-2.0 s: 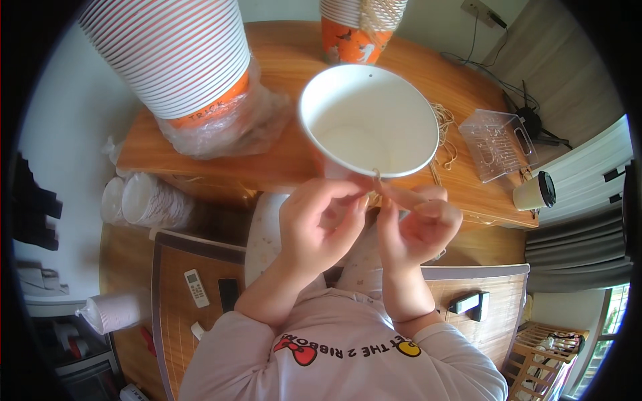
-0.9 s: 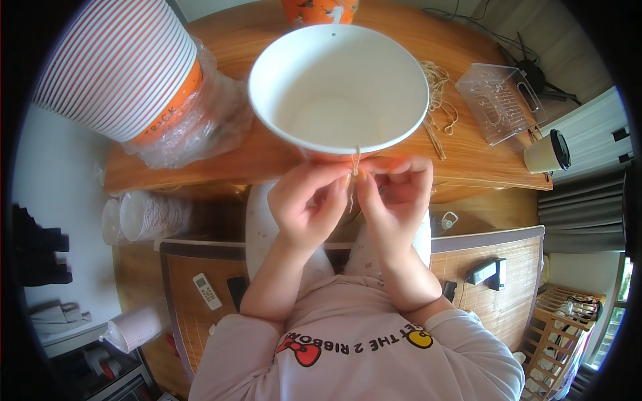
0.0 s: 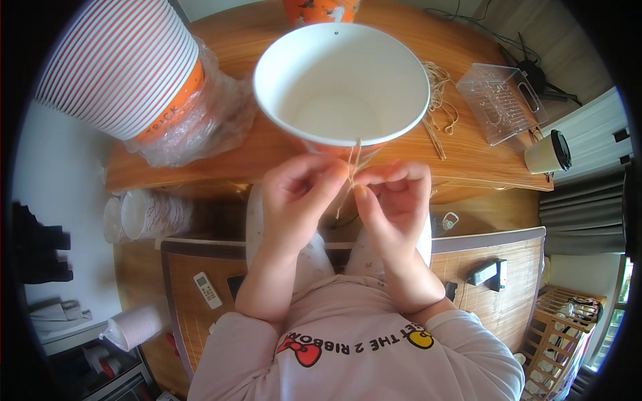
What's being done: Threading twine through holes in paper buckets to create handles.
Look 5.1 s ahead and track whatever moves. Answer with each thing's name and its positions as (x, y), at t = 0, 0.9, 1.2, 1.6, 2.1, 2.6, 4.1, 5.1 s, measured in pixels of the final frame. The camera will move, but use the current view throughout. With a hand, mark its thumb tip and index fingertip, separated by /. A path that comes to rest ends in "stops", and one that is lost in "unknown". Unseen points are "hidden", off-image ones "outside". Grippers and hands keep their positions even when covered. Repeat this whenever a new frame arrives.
orange paper bucket with white interior: (341, 92) (344, 91) (347, 93) (348, 98) (389, 204) (370, 173) (389, 116) (389, 116)
length of twine: (352, 172) (364, 201) (368, 205) (366, 225) (424, 273) (423, 154) (445, 143) (444, 150)
left hand: (335, 171)/(342, 160) (350, 151)/(376, 154) (339, 154)/(376, 154) (391, 173)/(263, 127) (229, 167)/(341, 128) (253, 170)/(238, 137) (290, 258)/(350, 263) (379, 240)/(377, 231)
right hand: (356, 195)/(385, 175) (354, 246)/(360, 244) (359, 255)/(368, 250) (349, 298)/(361, 281) (524, 249)/(504, 221) (514, 252)/(480, 248) (456, 205)/(480, 195) (385, 271)/(424, 230)

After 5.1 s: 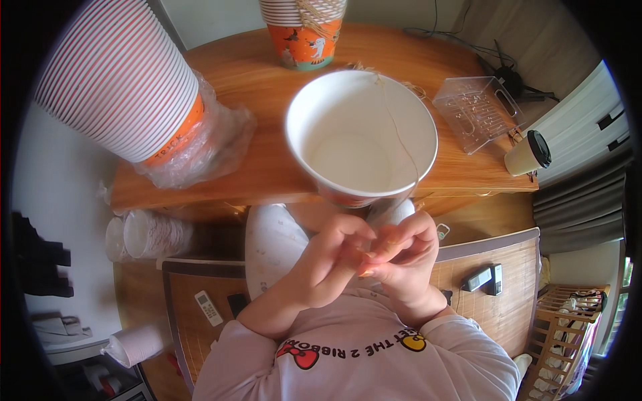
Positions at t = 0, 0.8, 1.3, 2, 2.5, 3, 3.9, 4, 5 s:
length of twine: (411, 162) (411, 166) (414, 169) (400, 152) (392, 164) (402, 167) (414, 164) (413, 164) (412, 159)
left hand: (360, 246)/(357, 239) (336, 211)/(332, 214) (336, 197)/(339, 204) (338, 200)/(333, 196) (315, 211)/(338, 208) (336, 219)/(343, 208) (339, 223)/(342, 210) stops
right hand: (365, 272)/(399, 235) (369, 294)/(397, 248) (372, 268)/(400, 258) (328, 219)/(331, 154) (333, 263)/(325, 250) (342, 246)/(359, 225) (357, 234)/(369, 220) (356, 233)/(371, 219) (348, 227)/(362, 220)

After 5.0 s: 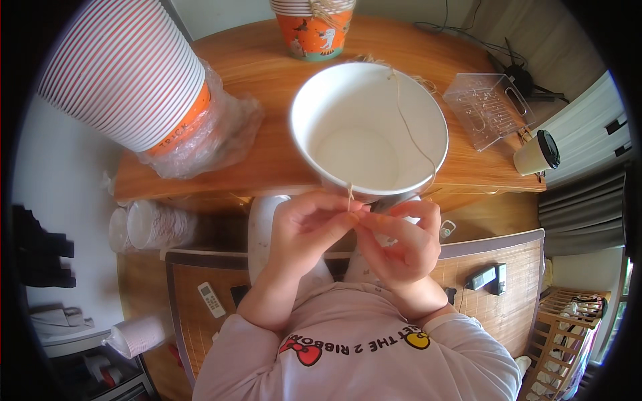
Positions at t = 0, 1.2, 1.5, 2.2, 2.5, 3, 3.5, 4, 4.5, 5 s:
length of twine: (423, 153) (418, 145) (415, 144) (414, 143) (414, 143) (414, 145) (416, 145) (414, 144) (416, 145) (419, 149)
left hand: (350, 220)/(353, 204) (336, 201)/(337, 192) (329, 201)/(329, 193) (334, 207)/(329, 200) (333, 212)/(330, 201) (333, 205)/(333, 197) (335, 207)/(332, 200) (332, 206)/(327, 200) (330, 205)/(328, 204) (341, 202)/(340, 195)
right hand: (356, 221)/(371, 213) (354, 211)/(365, 196) (353, 213)/(356, 194) (349, 208)/(359, 189) (349, 212)/(353, 205) (350, 207)/(354, 190) (351, 207)/(374, 218) (353, 209)/(363, 212) (354, 206)/(361, 203) (366, 210)/(389, 222)

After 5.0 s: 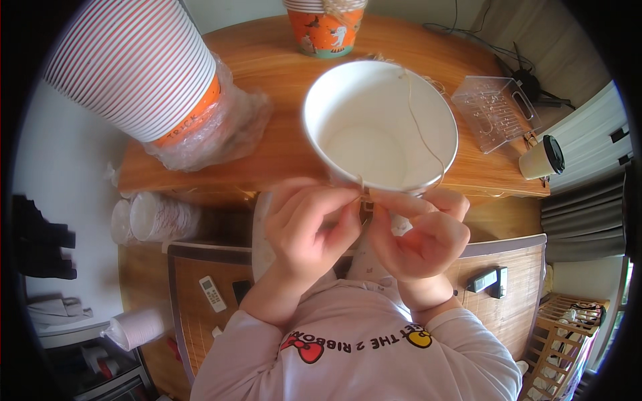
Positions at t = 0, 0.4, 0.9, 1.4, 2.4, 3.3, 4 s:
orange paper bucket with white interior: (378, 129) (377, 128) (376, 126) (374, 125) (375, 125) (366, 207) outside
length of twine: (429, 148) (431, 149) (436, 146) (436, 143) (430, 158) (428, 136) (370, 34)
left hand: (350, 199)/(350, 191) (348, 198)/(350, 192) (356, 201)/(356, 197) (358, 200)/(363, 199) (353, 192)/(363, 193) (312, 271)/(292, 256) (320, 10)/outside
right hand: (375, 207)/(398, 219) (374, 210)/(413, 209) (365, 205)/(394, 203) (363, 218)/(392, 208) (369, 235)/(384, 233) (480, 175)/(424, 141) (376, 155)/(379, 129)

